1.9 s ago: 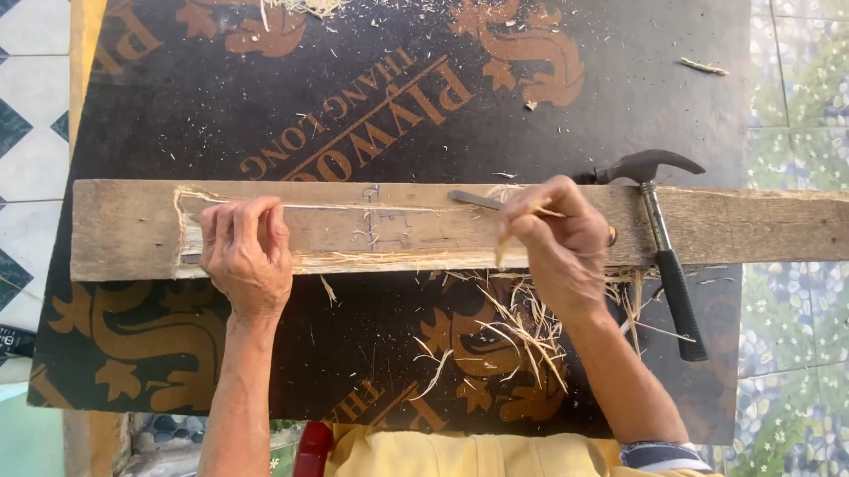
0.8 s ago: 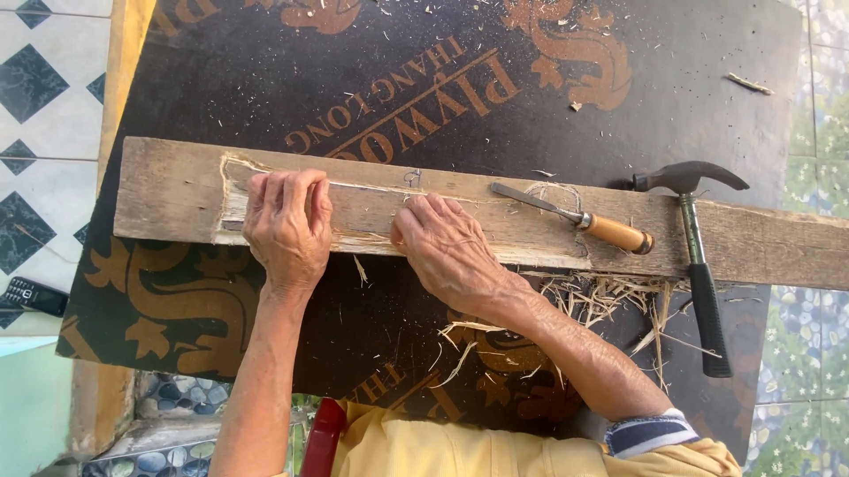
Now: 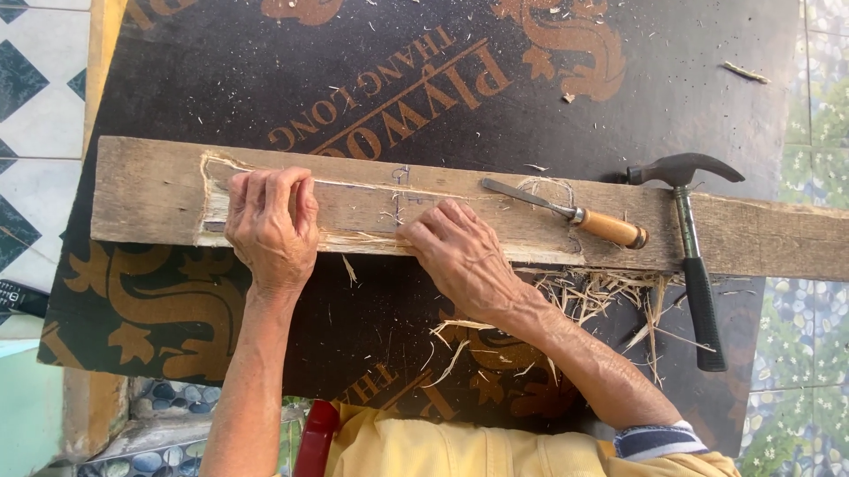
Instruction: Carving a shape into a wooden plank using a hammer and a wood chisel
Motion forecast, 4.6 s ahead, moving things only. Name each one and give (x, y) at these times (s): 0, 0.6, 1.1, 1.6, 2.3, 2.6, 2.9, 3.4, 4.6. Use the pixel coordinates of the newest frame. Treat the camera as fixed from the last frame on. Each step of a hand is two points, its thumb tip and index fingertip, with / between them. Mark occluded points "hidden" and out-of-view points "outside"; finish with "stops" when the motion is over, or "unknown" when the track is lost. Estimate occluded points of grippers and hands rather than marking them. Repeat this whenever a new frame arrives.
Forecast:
right hand: (410, 244)/(406, 237) (431, 242)/(427, 240) (483, 245)/(476, 246) (407, 238)/(407, 228) (392, 247)/(400, 236) (390, 237)/(406, 230) (432, 281)/(437, 280) (372, 242)/(367, 236) (510, 303)/(505, 300)

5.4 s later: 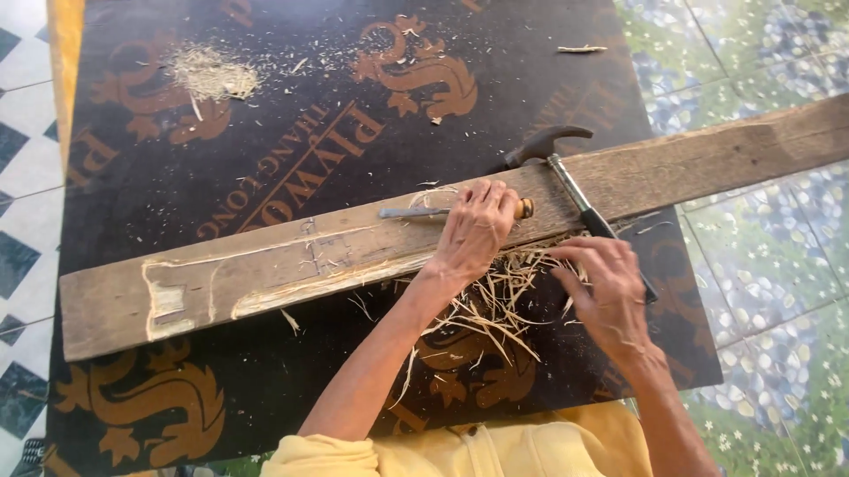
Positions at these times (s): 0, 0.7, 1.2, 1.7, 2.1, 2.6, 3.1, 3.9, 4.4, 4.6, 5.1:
wood chisel with orange wooden handle: (454, 212) (287, 208) (288, 215) (277, 227) (233, 233) (252, 242) (258, 247) (267, 210) (301, 203) (284, 197) (290, 190)
left hand: (507, 222)/(509, 199) (252, 193)/(296, 171) (253, 197)/(307, 187) (248, 235)/(298, 209) (210, 219)/(241, 221) (255, 234)/(275, 237) (266, 239)/(281, 242) (260, 185)/(279, 189) (280, 144)/(298, 168) (265, 148)/(289, 173) (279, 149)/(297, 168)
right hand: (555, 268)/(553, 254) (570, 251)/(577, 223) (571, 249)/(576, 226) (570, 247)/(573, 227) (578, 242)/(583, 208) stops

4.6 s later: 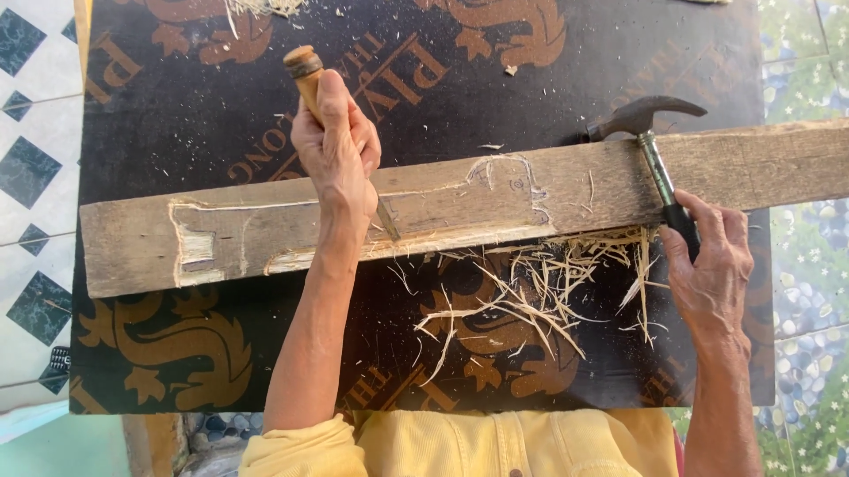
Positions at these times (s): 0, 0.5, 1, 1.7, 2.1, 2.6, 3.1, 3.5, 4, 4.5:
wood chisel with orange wooden handle: (342, 143) (350, 136) (350, 143) (378, 174) (383, 187) (444, 305) (383, 139) (357, 155) (328, 178) (312, 176)
left hand: (331, 81)/(351, 115) (346, 85)/(361, 110) (299, 108)/(335, 82) (395, 158)/(368, 146) (401, 165)/(368, 165) (467, 310)/(460, 304) (389, 87)/(381, 95) (345, 112)/(343, 106) (350, 152)/(331, 152) (340, 151)/(320, 152)
right hand: (665, 231)/(682, 196) (663, 232)/(680, 196) (664, 232)/(681, 196) (665, 230)/(681, 194) (664, 230)/(680, 194) (667, 232)/(683, 195) (669, 231)/(684, 192) (666, 230)/(683, 194) (556, 223)/(561, 223) (429, 236)/(434, 239)

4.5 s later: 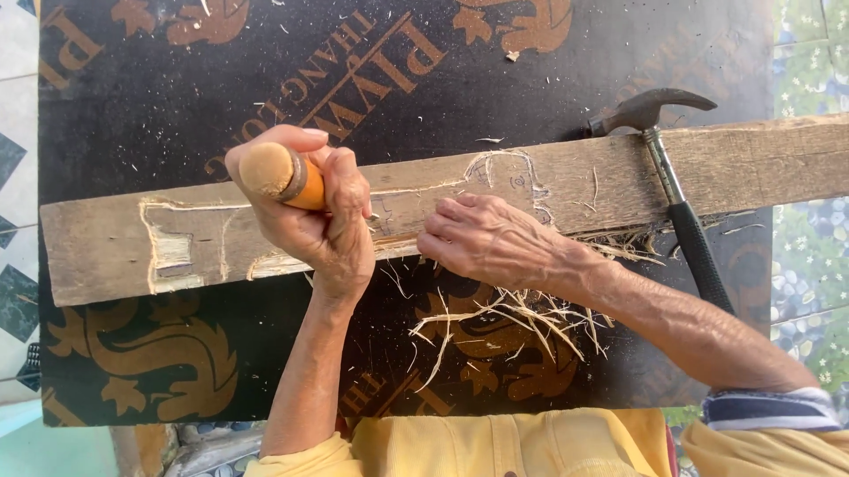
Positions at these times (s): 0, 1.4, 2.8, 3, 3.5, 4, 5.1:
wood chisel with orange wooden handle: (308, 187) (237, 205) (253, 193) (263, 191) (267, 190) (269, 191) (280, 193)
left hand: (339, 158)/(317, 158) (236, 171)/(225, 168) (271, 146)/(249, 156) (282, 140)/(252, 149) (291, 144)/(257, 150) (288, 146)/(256, 149) (299, 149)/(264, 148)
right hand: (431, 237)/(437, 241) (381, 246)/(358, 247) (414, 244)/(396, 250) (403, 243)/(401, 242) (423, 254)/(421, 254) (396, 253)/(398, 253) (410, 244)/(412, 247)

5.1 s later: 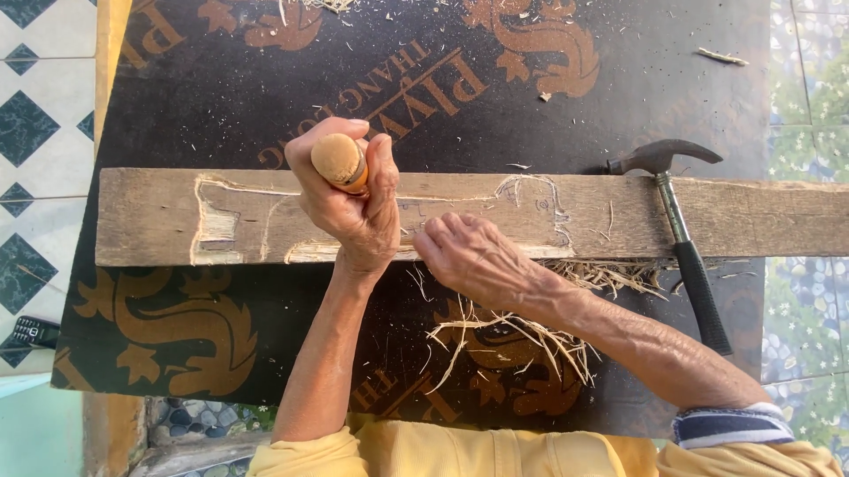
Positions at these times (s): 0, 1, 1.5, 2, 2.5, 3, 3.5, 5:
wood chisel with orange wooden handle: (354, 174) (357, 175) (347, 171) (371, 179) (403, 263) (87, 260) (94, 253) (139, 354)
pile of long wood shavings: (533, 326) (533, 326) (533, 326) (533, 326) (533, 326) (533, 326) (533, 326) (588, 318)
left hand: (378, 138)/(350, 132) (385, 139)/(355, 132) (381, 138)/(351, 131) (396, 144)/(371, 138) (453, 247)/(455, 234) (120, 221)/(82, 222) (126, 219)/(105, 241) (142, 303)/(131, 305)
right hand: (437, 248)/(438, 251) (418, 247)/(422, 239) (414, 234)/(409, 233) (521, 296)/(517, 297) (623, 349)/(629, 333) (636, 355)/(661, 306) (633, 341)/(663, 280) (466, 403)/(454, 357)

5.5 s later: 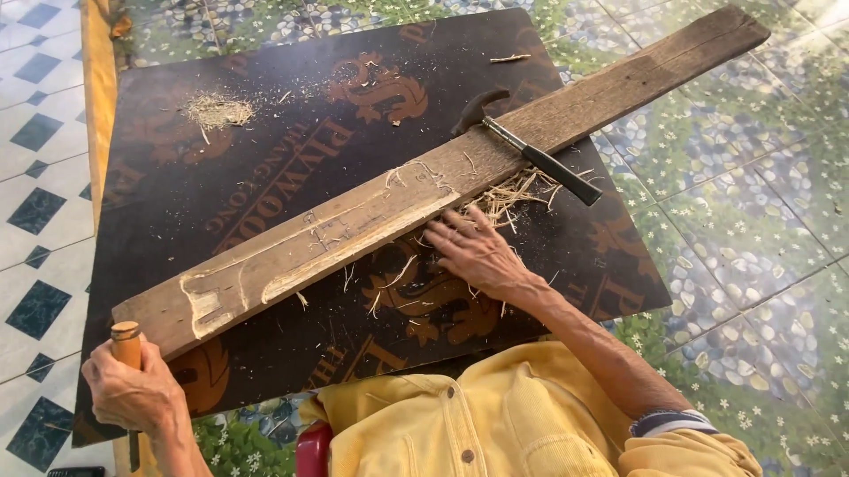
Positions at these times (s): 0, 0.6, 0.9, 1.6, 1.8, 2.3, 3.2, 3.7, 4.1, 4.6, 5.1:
wood chisel with orange wooden handle: (130, 384) (127, 384) (129, 383) (128, 385) (126, 385) (129, 384) (157, 297) (367, 220) (394, 227) (386, 224) (259, 189)
pile of long wood shavings: (501, 207) (517, 226) (529, 219) stops
left hand: (131, 340)/(114, 348) (129, 339)/(111, 351) (130, 339)/(115, 350) (130, 337)/(114, 348) (127, 339)/(115, 349) (137, 332)/(111, 348) (194, 266)/(187, 258) (395, 213)/(378, 219) (419, 214)/(410, 216) (419, 206)/(406, 207) (280, 168)/(283, 178)
right hand: (440, 263)/(426, 229) (464, 355)/(439, 306) (420, 332)/(394, 284) (341, 346)/(319, 314) (363, 319)/(345, 280) (380, 271)/(366, 241) (409, 286)/(398, 263) (407, 281)/(397, 259) (404, 283)/(400, 265) (412, 286)/(406, 265) (406, 280)/(393, 253)

